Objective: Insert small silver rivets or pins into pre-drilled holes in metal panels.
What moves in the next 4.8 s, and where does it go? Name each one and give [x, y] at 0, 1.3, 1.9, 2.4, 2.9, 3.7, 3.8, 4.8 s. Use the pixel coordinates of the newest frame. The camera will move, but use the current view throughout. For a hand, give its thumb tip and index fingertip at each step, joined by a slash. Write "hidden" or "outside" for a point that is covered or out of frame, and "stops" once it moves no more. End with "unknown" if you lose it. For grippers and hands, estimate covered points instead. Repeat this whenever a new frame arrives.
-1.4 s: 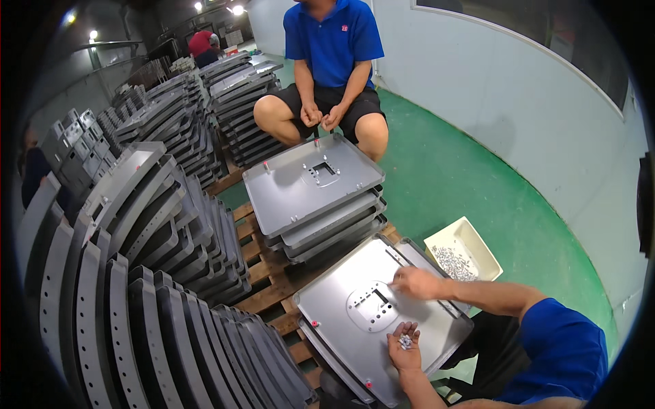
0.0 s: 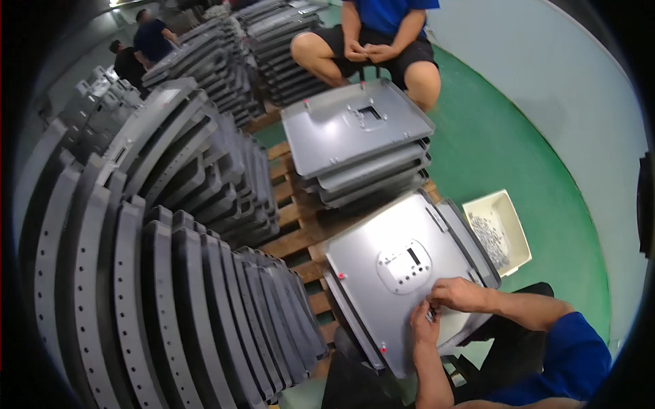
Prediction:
gray metal panel with cutout: [403, 276] [403, 276] [403, 276] [406, 275] [407, 273] [429, 293] stops
left hand: [423, 301]/[427, 300] [388, 310]/[395, 304] [385, 311]/[388, 305] [372, 321]/[363, 315] [371, 320]/[365, 315] [377, 320]/[387, 318] [377, 328]/[389, 328] unknown
right hand: [442, 304]/[434, 299] [441, 212]/[439, 211] [438, 215]/[437, 212] [448, 228]/[451, 223] [451, 226]/[452, 226] [439, 231]/[437, 219] [435, 232]/[433, 221] unknown

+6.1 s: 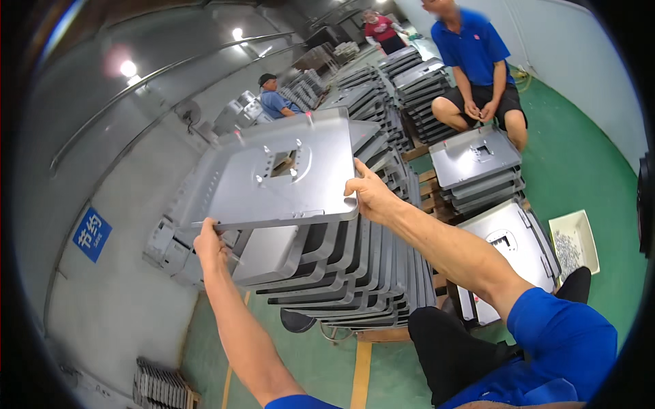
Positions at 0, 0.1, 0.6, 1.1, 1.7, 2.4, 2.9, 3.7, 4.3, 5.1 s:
gray metal panel with cutout: [276, 172] [280, 159] [432, 126] [507, 224] [501, 257] stops
left hand: [213, 220]/[218, 230] [214, 217]/[220, 228] [392, 199]/[400, 214] [486, 273]/[487, 281] [484, 304]/[488, 309] [488, 308]/[491, 313] [490, 305]/[495, 313] [505, 288]/[521, 286] [509, 292]/[520, 294] [509, 294]/[513, 299]
right hand: [347, 193]/[340, 159] [366, 192]/[358, 146] [538, 163]/[529, 125] [569, 237]/[564, 211] [553, 257]/[548, 236] [551, 260]/[547, 243] [555, 253]/[555, 241] [531, 295]/[526, 285] [527, 298]/[527, 294] [548, 279]/[548, 276]

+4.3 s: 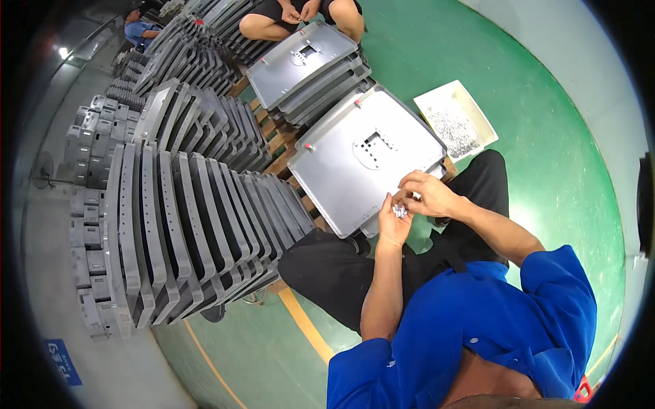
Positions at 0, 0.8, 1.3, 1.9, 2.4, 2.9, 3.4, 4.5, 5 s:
left hand: [388, 194]/[402, 192] [389, 194]/[396, 199] [389, 194]/[396, 199] [389, 193]/[400, 191] [387, 192]/[396, 178] [383, 196]/[392, 199] [380, 199]/[388, 206] [379, 202]/[386, 215] [385, 203]/[387, 214]
right hand: [411, 200]/[408, 196] [435, 163]/[434, 159] [431, 166]/[430, 163] [429, 166]/[427, 164] [411, 206]/[408, 198] [428, 172]/[427, 169] [429, 169]/[430, 170] [428, 173]/[428, 170] [424, 174]/[424, 172]

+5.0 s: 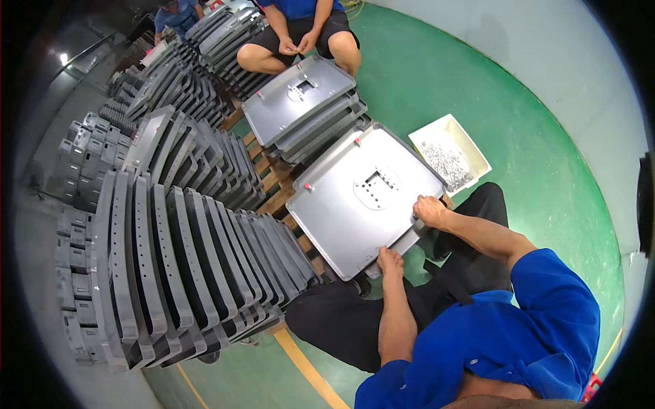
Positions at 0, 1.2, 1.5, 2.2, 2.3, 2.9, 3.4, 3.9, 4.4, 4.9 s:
handful of small silver rivets: hidden hidden hidden [383, 248] [383, 249] [375, 276] [375, 274] stops
left hand: [384, 244]/[387, 255] [384, 243]/[386, 251] [385, 242]/[387, 251] [363, 241]/[379, 225] [363, 242]/[378, 225] [360, 265]/[368, 271] [358, 266]/[367, 271] [358, 265]/[366, 269] [359, 265]/[368, 270] [351, 265]/[361, 266]
right hand: [423, 213]/[423, 211] [420, 209]/[420, 208] [422, 209]/[422, 208] [405, 236]/[395, 229] [403, 245]/[393, 239] [394, 241]/[391, 237] [378, 250]/[375, 246] [376, 252]/[374, 248] [376, 256]/[377, 252] [375, 251]/[371, 247]

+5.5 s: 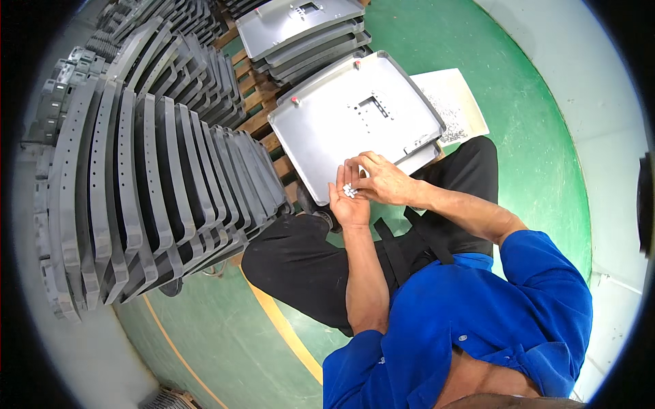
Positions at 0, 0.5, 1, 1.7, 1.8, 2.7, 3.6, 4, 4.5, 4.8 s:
gray metal panel with cutout: [63, 184] [63, 184] [63, 184] [63, 184] [63, 184] [63, 184] [63, 184] [63, 184] [63, 184] [51, 214]
handful of small silver rivets: [349, 190] [363, 193] [369, 199] hidden hidden hidden hidden hidden hidden hidden
left hand: [328, 184]/[341, 165] [350, 179]/[358, 176] [356, 178]/[365, 185] [335, 198]/[351, 202] [336, 197]/[351, 202] [337, 197]/[351, 202] [331, 191]/[347, 194] [305, 225]/[321, 220] [80, 340]/[98, 321] [60, 297]/[80, 294]
right hand: [364, 195]/[358, 185] [368, 182]/[365, 176] [371, 178]/[365, 173] [352, 184]/[350, 181] [352, 185]/[351, 182] [355, 189]/[354, 185] [353, 186]/[353, 184] [353, 184]/[348, 182] [274, 126]/[270, 115] [55, 159]/[64, 130]

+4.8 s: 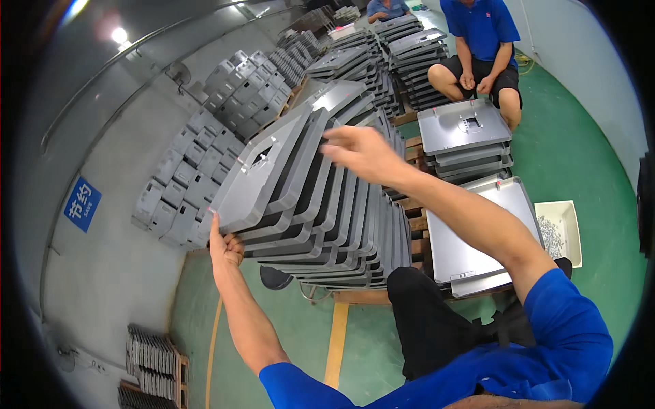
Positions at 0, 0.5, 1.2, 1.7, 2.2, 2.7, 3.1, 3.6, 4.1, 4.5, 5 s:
gray metal panel with cutout: [256, 167] [252, 174] [277, 115] [456, 132] [494, 221] [487, 235] [487, 234] [487, 232] [484, 233] [493, 231] [510, 221]
handful of small silver rivets: hidden hidden hidden hidden hidden hidden hidden hidden hidden [451, 262] [474, 266]
left hand: [212, 213]/[229, 225] [211, 218]/[218, 229] [212, 169]/[226, 188] [295, 163]/[346, 158] [439, 242]/[439, 256] [438, 261]/[435, 268] [442, 261]/[438, 269] [444, 262]/[439, 270] [432, 256]/[430, 268] [439, 244]/[455, 246] [462, 248]/[484, 245]
right hand: [330, 151]/[329, 138] [249, 165]/[282, 140] [311, 110]/[319, 96] [535, 149]/[528, 124] [543, 225]/[541, 205] [529, 238]/[527, 222] [526, 245]/[525, 227] [526, 248]/[526, 228] [522, 247]/[523, 229] [533, 238]/[538, 222] [497, 267]/[496, 254]

